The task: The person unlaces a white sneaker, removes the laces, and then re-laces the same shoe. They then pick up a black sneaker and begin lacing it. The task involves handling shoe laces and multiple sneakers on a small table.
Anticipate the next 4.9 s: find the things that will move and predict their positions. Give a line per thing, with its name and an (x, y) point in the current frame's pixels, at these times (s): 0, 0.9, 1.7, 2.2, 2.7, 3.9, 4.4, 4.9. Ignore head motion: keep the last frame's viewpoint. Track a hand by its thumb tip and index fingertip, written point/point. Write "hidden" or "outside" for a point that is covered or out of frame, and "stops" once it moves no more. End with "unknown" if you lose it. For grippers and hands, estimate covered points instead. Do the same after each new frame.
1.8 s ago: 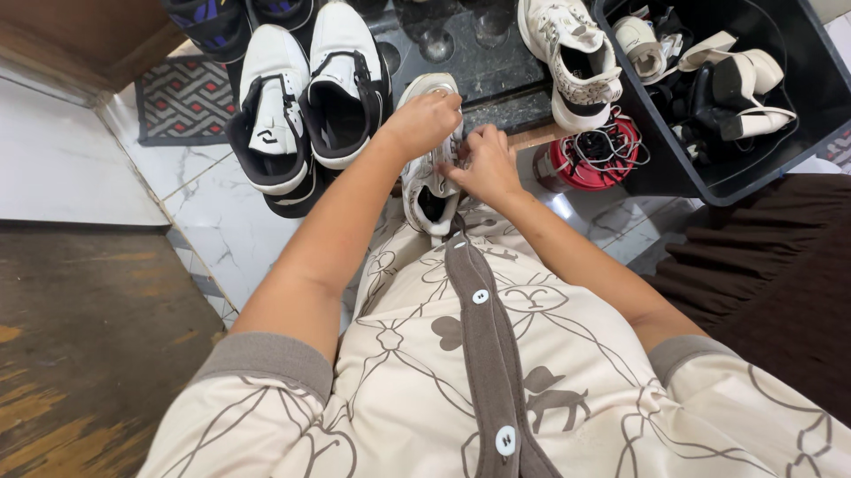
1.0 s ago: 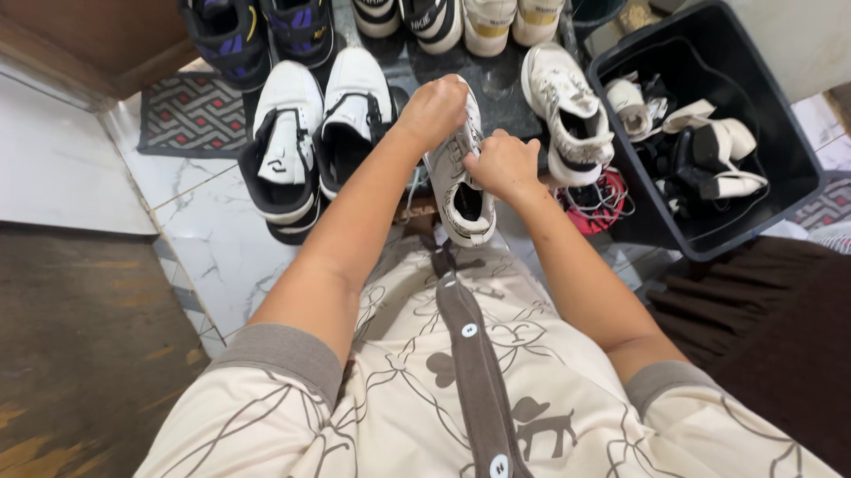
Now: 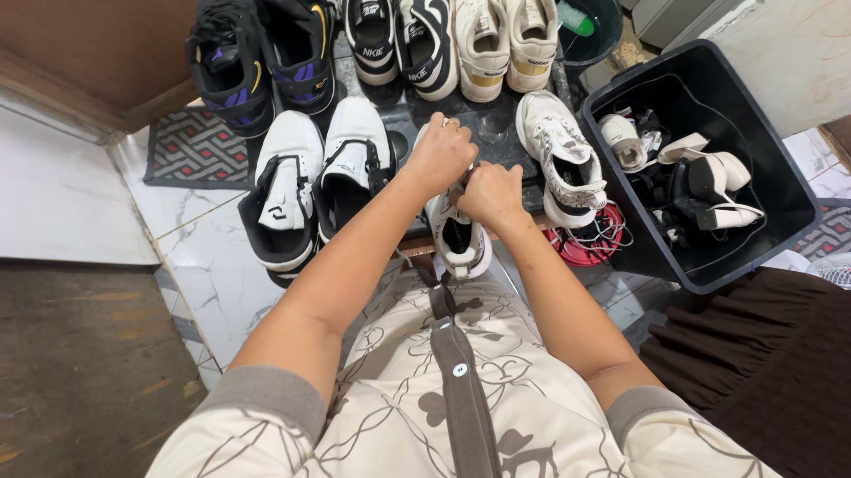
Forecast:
white sneaker with speckled heel: (453, 210) (454, 199) (456, 193) (464, 198) (458, 205) (463, 187) (466, 170) (470, 177)
light grey shoelace: (456, 183) (441, 167) (433, 157) (467, 167) (460, 175) (468, 158) (455, 138) (461, 131)
left hand: (459, 153)/(461, 153) (428, 120)/(431, 117) (421, 114)/(424, 108) (473, 162)/(457, 150) (467, 138)/(452, 150) (470, 140)/(475, 125) (434, 102)/(429, 104) (421, 111)/(427, 76)
right hand: (457, 199)/(471, 194) (458, 197)/(472, 190) (463, 194)/(480, 191) (467, 198)/(481, 187) (462, 204)/(475, 196) (467, 186)/(479, 180) (470, 179)/(485, 174) (476, 187)/(495, 184)

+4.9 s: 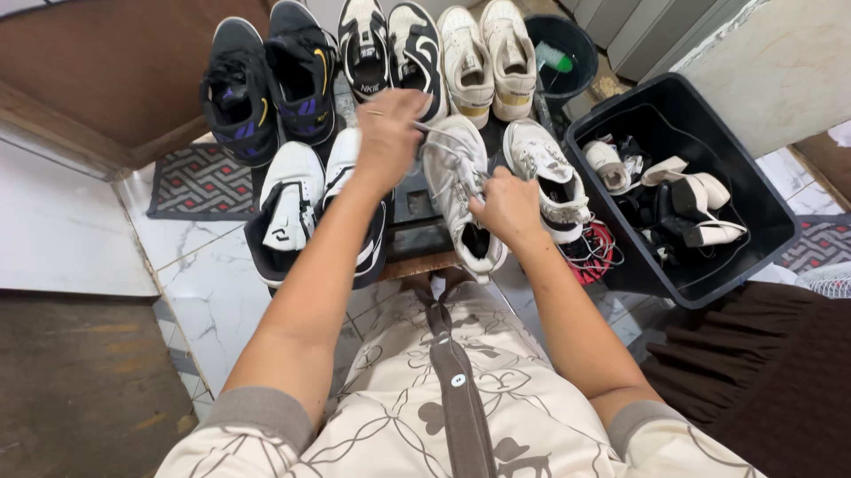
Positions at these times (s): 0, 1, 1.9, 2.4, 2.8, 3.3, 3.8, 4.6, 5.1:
white sneaker with speckled heel: (464, 195) (461, 202) (465, 203) (452, 219) (452, 222) (460, 219) (464, 216) (464, 214) (457, 223)
light grey shoelace: (455, 153) (457, 172) (454, 176) (451, 193) (455, 189) (453, 186) (467, 167) (461, 156) (467, 158)
left hand: (416, 136)/(422, 104) (425, 139)/(435, 126) (435, 131)/(448, 142) (444, 153)/(448, 163) (449, 175)/(452, 166) (446, 169)/(447, 163) (399, 94)/(411, 81) (464, 162)/(450, 162) (454, 165)/(453, 161)
right hand: (470, 204)/(488, 201) (464, 208)/(482, 205) (460, 207)/(472, 202) (456, 220)/(470, 215) (462, 191)/(469, 182) (459, 177)/(465, 174) (504, 186)/(498, 179) (464, 194)/(480, 182) (458, 201)/(465, 207)

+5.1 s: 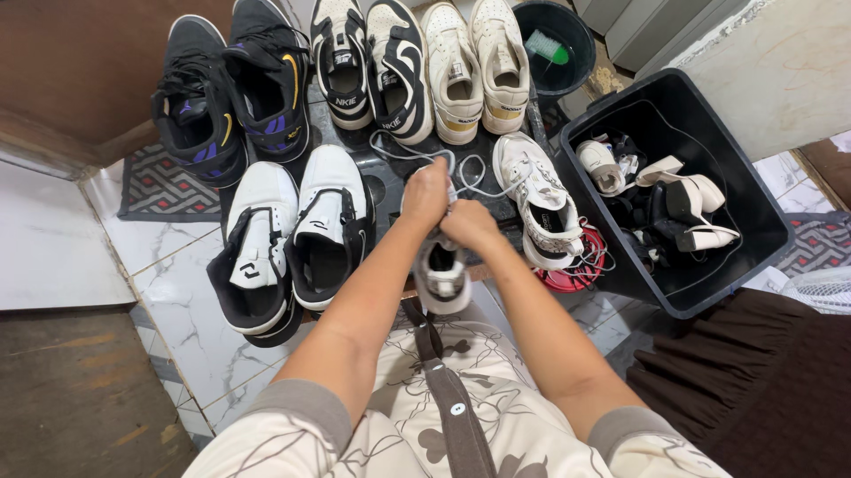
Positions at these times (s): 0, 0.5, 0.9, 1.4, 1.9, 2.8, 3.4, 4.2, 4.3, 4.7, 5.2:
white sneaker with speckled heel: (443, 246) (422, 254) (431, 248) stops
light grey shoelace: (453, 173) (440, 207) (441, 188) (441, 188) (437, 190) (427, 193) (409, 175) (415, 175) (416, 175) (407, 175) (407, 167)
left hand: (440, 180)/(439, 175) (378, 67)/(366, 66) (437, 197)/(428, 193) (423, 203)/(421, 202) (433, 206)/(422, 201) (419, 208)/(408, 203) (365, 91)/(362, 93) (424, 203)/(415, 203) (421, 203)/(415, 203) (369, 136)/(369, 138) unknown
right hand: (445, 219)/(451, 224) (425, 242)/(442, 243) (436, 229)/(451, 232) stops

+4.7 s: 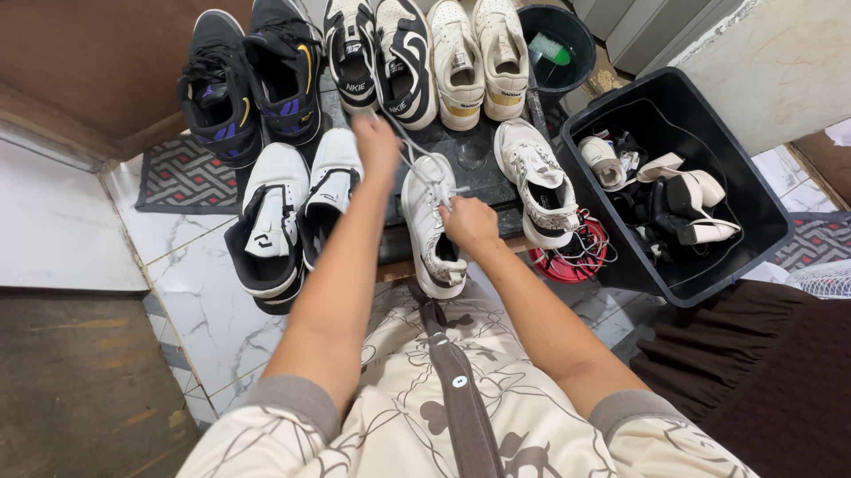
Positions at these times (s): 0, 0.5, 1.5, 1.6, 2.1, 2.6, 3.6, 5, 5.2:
light grey shoelace: (416, 159) (416, 151) (416, 135) (417, 134) (440, 120) (415, 147) hidden (672, 208) (639, 219)
right hand: (440, 210)/(454, 213) (443, 210)/(458, 212) (444, 211)/(457, 213) (444, 211)/(456, 213) (444, 213)/(457, 217) (443, 213)/(457, 216) (441, 204)/(463, 205) (682, 205)/(686, 195) (650, 222)/(654, 215)

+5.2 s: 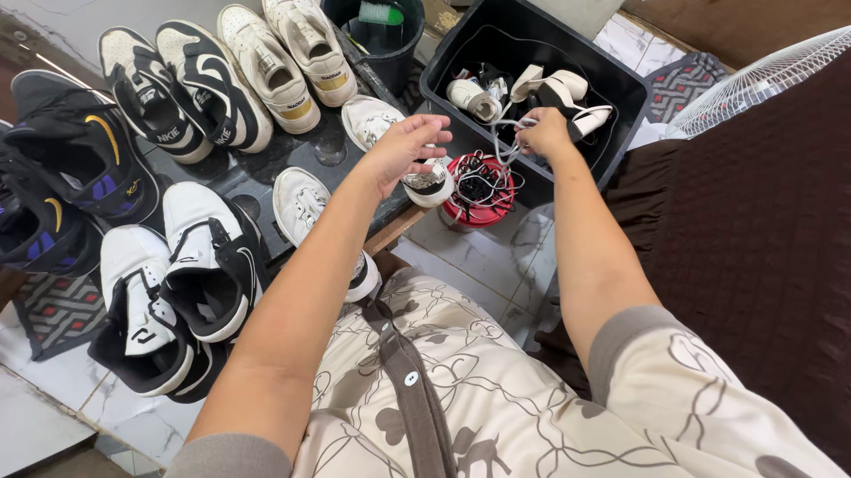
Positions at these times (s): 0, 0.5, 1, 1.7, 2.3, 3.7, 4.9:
white sneaker with speckled heel: (319, 228) (319, 228) (311, 245) (320, 187) (350, 189) (241, 71) (357, 110)
white sneaker with speckled heel: (396, 149) (396, 149) (396, 149) (396, 149) (401, 150) (310, 57) (415, 87)
light grey shoelace: (505, 139) (467, 192) stops
black and purple sneaker: (33, 219) (33, 219) (33, 219) (33, 219) (33, 219) outside (286, 219)
black and purple sneaker with yellow swoosh: (82, 149) (82, 149) (82, 149) (82, 149) (82, 149) outside (367, 225)
left hand: (436, 124)/(448, 124) (371, 148)/(372, 140) (336, 246)/(303, 212) (326, 195)/(312, 178) (294, 193)/(283, 183) outside (391, 250)/(359, 220)
right hand: (519, 138)/(520, 129) (450, 116)/(450, 112) (336, 244)/(344, 215) (361, 191)/(374, 171) (388, 180)/(380, 152) (293, 50)/(303, 23) (402, 86)/(411, 55)

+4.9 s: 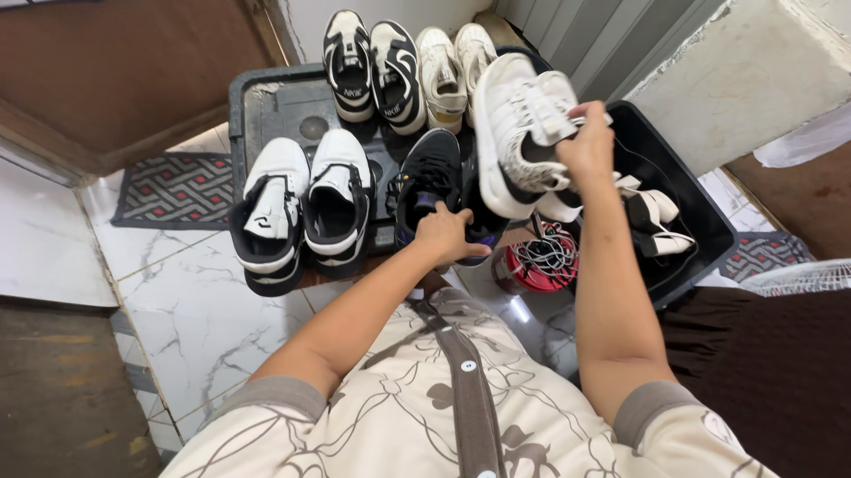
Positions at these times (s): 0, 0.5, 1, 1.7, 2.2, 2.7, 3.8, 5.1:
white sneaker with speckled heel: (513, 135) (426, 91) (246, 28) (253, 92) (243, 76) stops
white sneaker with speckled heel: (558, 139) (480, 83) (316, 33) (298, 77) (291, 67) stops
black and purple sneaker: (429, 189) (406, 192) (406, 192) (406, 192) (406, 192) (406, 192) (420, 182) (392, 191)
black and purple sneaker with yellow swoosh: (484, 223) (484, 183) (484, 183) (484, 183) (484, 183) (484, 183) (490, 180) (466, 173)
white and black laceless sneaker: (270, 210) (270, 210) (270, 210) (270, 210) (257, 203) (238, 198) (230, 191) (230, 191)
white and black laceless sneaker: (338, 198) (338, 198) (338, 198) (338, 198) (315, 184) (307, 198) (297, 177) (297, 177)
left hand: (487, 255)/(466, 221) (414, 159)/(382, 127) (260, 92)/(224, 69) (250, 105)/(238, 109) (293, 204)/(271, 172) (229, 218)/(235, 195) (412, 191)/(405, 163) (386, 232)/(381, 212)
right hand: (558, 133)/(578, 113) (473, 100)/(485, 77) (304, 71)/(298, 35) (298, 124)/(294, 113) (339, 188)/(342, 160) (350, 197)/(333, 178) (457, 176)/(464, 174) (408, 206)/(404, 190)

